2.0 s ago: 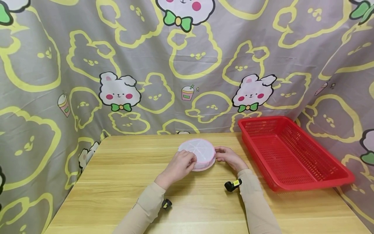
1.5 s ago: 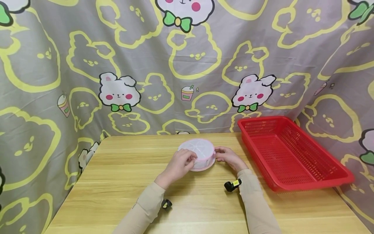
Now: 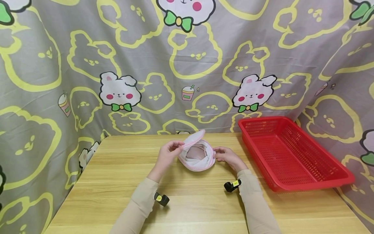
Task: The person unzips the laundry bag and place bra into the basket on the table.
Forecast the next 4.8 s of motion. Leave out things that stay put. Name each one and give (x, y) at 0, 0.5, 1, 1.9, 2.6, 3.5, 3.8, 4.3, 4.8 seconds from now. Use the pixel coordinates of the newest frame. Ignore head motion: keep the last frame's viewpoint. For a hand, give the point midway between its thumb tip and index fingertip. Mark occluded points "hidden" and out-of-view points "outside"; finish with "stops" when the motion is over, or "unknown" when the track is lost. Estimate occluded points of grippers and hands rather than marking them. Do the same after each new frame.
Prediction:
white mesh laundry bag with pink trim: (196, 153) (195, 153) (193, 153) (189, 153) (187, 153) stops
left hand: (183, 147) (176, 142) (170, 139) (156, 140) (149, 146) (146, 152) (143, 152) (138, 149) (141, 142)

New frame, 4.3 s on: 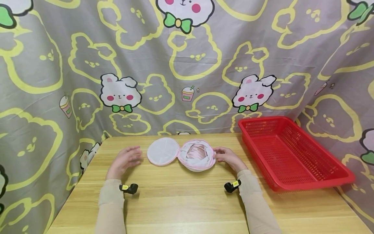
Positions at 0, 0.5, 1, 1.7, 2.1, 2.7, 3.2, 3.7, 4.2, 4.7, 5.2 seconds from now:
left hand: (138, 149) (141, 142) (154, 143) (173, 152) (178, 159) (182, 161) stops
right hand: (213, 155) (213, 155) (213, 154) (213, 155) (213, 155) (213, 154) (213, 155) (213, 153) (216, 146) (211, 137) (199, 140)

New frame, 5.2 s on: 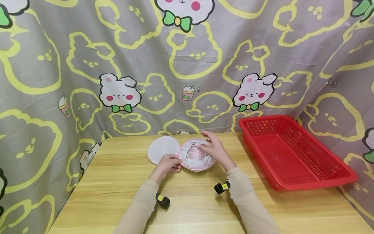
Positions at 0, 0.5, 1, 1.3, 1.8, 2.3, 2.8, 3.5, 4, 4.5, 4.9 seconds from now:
pink satin bra: (195, 153) (195, 153) (195, 151) (196, 151) (196, 152) (196, 153) (197, 152) (197, 151) (197, 149) (199, 145) (202, 141)
right hand: (199, 140) (193, 144) (193, 148) (193, 150) (194, 152) (195, 152) (197, 152) (200, 151) (202, 148) (205, 144) (208, 139)

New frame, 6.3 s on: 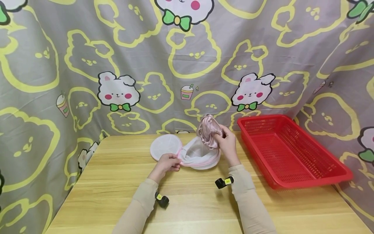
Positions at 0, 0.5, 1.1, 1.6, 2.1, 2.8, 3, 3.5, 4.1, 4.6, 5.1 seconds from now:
pink satin bra: (209, 131) (209, 130) (211, 129) (217, 127) (226, 125) (237, 124) (239, 124) (245, 125) (252, 126) (260, 127) (266, 125)
right hand: (216, 130) (215, 129) (216, 127) (221, 124) (231, 122) (241, 120) (243, 120) (249, 121) (257, 122) (266, 123) (271, 122)

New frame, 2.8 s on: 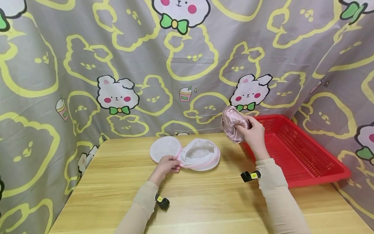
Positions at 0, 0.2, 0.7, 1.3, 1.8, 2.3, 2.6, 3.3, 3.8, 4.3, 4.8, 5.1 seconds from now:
pink satin bra: (235, 124) (237, 125) (243, 126) (250, 127) (258, 127) (264, 126) (268, 125) (272, 125) (271, 127) (267, 133) (265, 137) (265, 138)
right hand: (239, 121) (242, 121) (248, 121) (255, 123) (264, 123) (269, 122) (274, 122) (278, 122) (276, 124) (271, 130) (269, 134) (269, 136)

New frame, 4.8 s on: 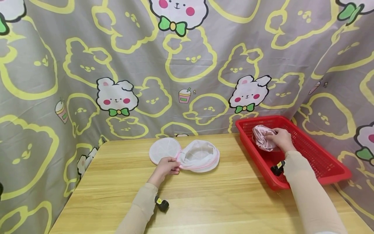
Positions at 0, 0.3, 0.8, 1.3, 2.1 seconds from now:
pink satin bra: (265, 138) (264, 139) (264, 144) stops

